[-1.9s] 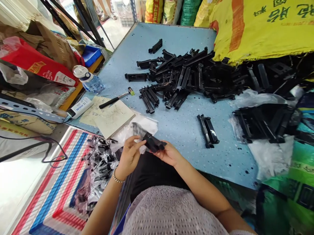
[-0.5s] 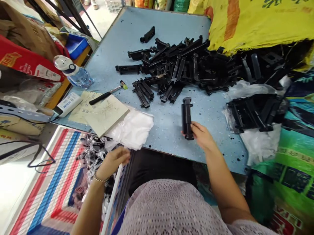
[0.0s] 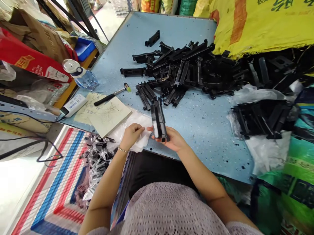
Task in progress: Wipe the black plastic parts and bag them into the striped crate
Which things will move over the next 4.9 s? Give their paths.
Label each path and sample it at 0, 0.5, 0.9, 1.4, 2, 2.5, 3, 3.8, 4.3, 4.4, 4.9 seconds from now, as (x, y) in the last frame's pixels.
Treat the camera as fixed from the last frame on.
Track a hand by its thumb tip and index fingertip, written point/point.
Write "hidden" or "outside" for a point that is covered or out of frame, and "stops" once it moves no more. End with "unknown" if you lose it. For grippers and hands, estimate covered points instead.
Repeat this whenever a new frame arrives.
black plastic part: (159, 121) (150, 141) (147, 129) hidden hidden hidden hidden hidden hidden hidden hidden
black plastic part: (143, 97) (143, 97) (143, 97) (143, 97) (150, 113) (175, 134) (178, 131) (210, 147) stops
black plastic part: hidden hidden hidden hidden hidden (172, 96) (172, 96) (183, 129) (177, 127) (183, 127) (196, 137)
black plastic part: hidden hidden hidden hidden hidden hidden hidden (173, 95) (173, 95) (173, 95) (178, 114)
clear plastic bag: (140, 133) (138, 131) (145, 129) hidden hidden hidden hidden hidden hidden hidden hidden
left hand: (143, 128)/(141, 132) (131, 130)/(138, 121) (148, 152)/(157, 140) unknown
right hand: (160, 127)/(154, 128) (155, 145)/(151, 150) (151, 140)/(153, 129) (147, 118)/(147, 113) (158, 116)/(157, 124) (181, 119)/(181, 129) (179, 113)/(180, 119) (186, 117)/(185, 123) (175, 132)/(178, 139) (172, 106)/(175, 115) (177, 111)/(179, 122)

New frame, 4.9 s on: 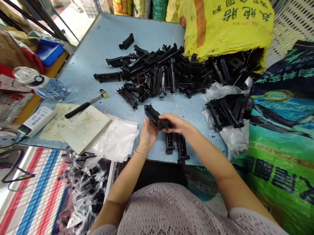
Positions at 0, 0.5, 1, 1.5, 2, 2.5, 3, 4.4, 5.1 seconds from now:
black plastic part: (182, 147) (182, 147) (182, 147) (182, 147) (182, 147) (182, 147) (182, 147) (188, 132) (184, 133)
black plastic part: (170, 140) (170, 140) (170, 140) (170, 140) (170, 140) (170, 140) (170, 140) (180, 130) (172, 125)
black plastic part: (157, 118) (152, 133) (162, 137) (167, 147) (167, 147) (167, 147) (167, 147) (175, 139) (172, 135)
black plastic part: (172, 75) (172, 75) (169, 78) (153, 121) (152, 137) (155, 139) (160, 135) stops
black plastic part: hidden hidden hidden (163, 89) (163, 89) (164, 87) (169, 101) (156, 134) (145, 130)
right hand: (156, 114)/(160, 125) (152, 121)/(157, 130) (166, 94)/(171, 91) (169, 119)/(164, 124) (151, 127)/(154, 132) (163, 101)/(165, 100) (169, 102)/(169, 106) (182, 132)/(182, 124) (151, 142)/(150, 135)

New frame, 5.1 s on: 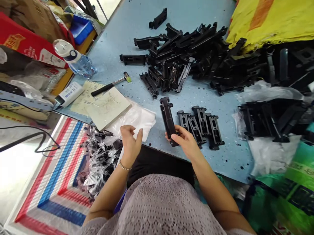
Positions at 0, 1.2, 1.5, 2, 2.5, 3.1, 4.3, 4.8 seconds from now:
black plastic part: (185, 125) (185, 125) (185, 125) (185, 125) (184, 129) (173, 116) (142, 124) hidden
black plastic part: (169, 121) (153, 118) (146, 139) (100, 165) hidden hidden hidden hidden
clear plastic bag: (139, 123) (135, 125) (136, 128) (97, 155) hidden hidden hidden hidden
left hand: (143, 130)/(137, 127) (125, 126)/(133, 123) (133, 131)/(137, 118) (109, 167)/(110, 163) (126, 156)/(125, 158) (141, 125)/(138, 126) (155, 149)/(165, 136) unknown
right hand: (169, 135)/(168, 127) (160, 128)/(157, 127) (158, 141)/(154, 149) (167, 143)/(162, 136) (194, 129)/(181, 124) (186, 119)/(186, 115) (153, 136)/(155, 129) (178, 138)/(169, 134)

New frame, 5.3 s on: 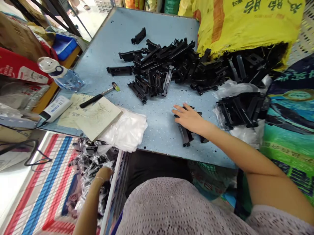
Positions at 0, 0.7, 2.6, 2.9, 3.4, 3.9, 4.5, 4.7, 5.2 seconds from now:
black plastic part: (188, 118) (188, 118) (177, 115) (166, 107) (142, 117) (139, 120) (140, 132) (137, 126) (90, 175)
black plastic part: (184, 133) (134, 125) hidden hidden hidden hidden hidden hidden hidden
clear plastic bag: hidden hidden (126, 130) (131, 126) (129, 132) (129, 133) (133, 128) (137, 126) (98, 172)
left hand: (119, 165)/(115, 170) (134, 131)/(131, 133) (124, 172)/(121, 174) (140, 132)/(140, 132) (132, 130)/(131, 129) (127, 130)/(118, 129) (127, 139)/(131, 124) (140, 149)/(149, 135) (97, 176)/(99, 170)
right hand: (179, 122)/(175, 124) (147, 131)/(143, 133) (188, 115)/(182, 110) (168, 119)/(167, 106) (145, 123)/(140, 125) (141, 127)/(138, 127) (143, 138)/(144, 124) (143, 137)/(144, 124) (172, 138)/(164, 130)

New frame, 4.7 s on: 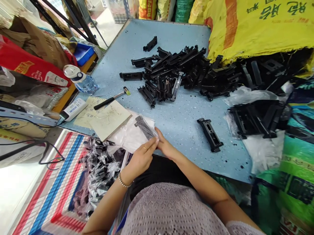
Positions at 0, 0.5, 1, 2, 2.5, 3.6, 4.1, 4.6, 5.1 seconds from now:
black plastic part: (210, 134) (210, 134) (196, 121) (155, 142) (149, 139) hidden hidden hidden hidden
black plastic part: (146, 129) (101, 174) hidden hidden hidden hidden hidden hidden hidden
black plastic part: (177, 86) (177, 86) (177, 86) (177, 86) (177, 86) (177, 86) (177, 86) (181, 113) (179, 130)
clear plastic bag: (144, 129) (106, 171) hidden hidden hidden hidden hidden hidden hidden
left hand: (148, 152)/(157, 139) (106, 175)/(108, 169) (129, 167)/(124, 171) (134, 131)/(138, 126) (144, 147)/(151, 137) unknown
right hand: (150, 141)/(152, 128) (180, 143)/(172, 135) (198, 127)/(204, 115) (159, 144)/(160, 148) (157, 144)/(155, 148) (148, 155)/(143, 154) (173, 105)/(174, 98) (182, 108)/(175, 116) (183, 114)/(183, 120)

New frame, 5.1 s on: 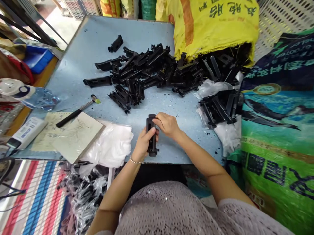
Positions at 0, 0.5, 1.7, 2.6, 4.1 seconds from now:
black plastic part: (152, 135) (153, 135) (176, 149) stops
black plastic part: hidden (139, 91) (139, 131) (162, 150) (162, 150)
black plastic part: hidden hidden (138, 91) (141, 136) (158, 146)
black plastic part: hidden hidden (117, 103) (117, 103) (142, 137)
left hand: (155, 128)/(155, 130) (158, 129)/(149, 119) (138, 120)/(135, 116) (144, 126)/(145, 122) (140, 126)/(141, 120)
right hand: (154, 118)/(157, 123) (150, 110)/(149, 115) (149, 140)/(157, 146) (147, 125)/(149, 121) (149, 130)/(149, 126)

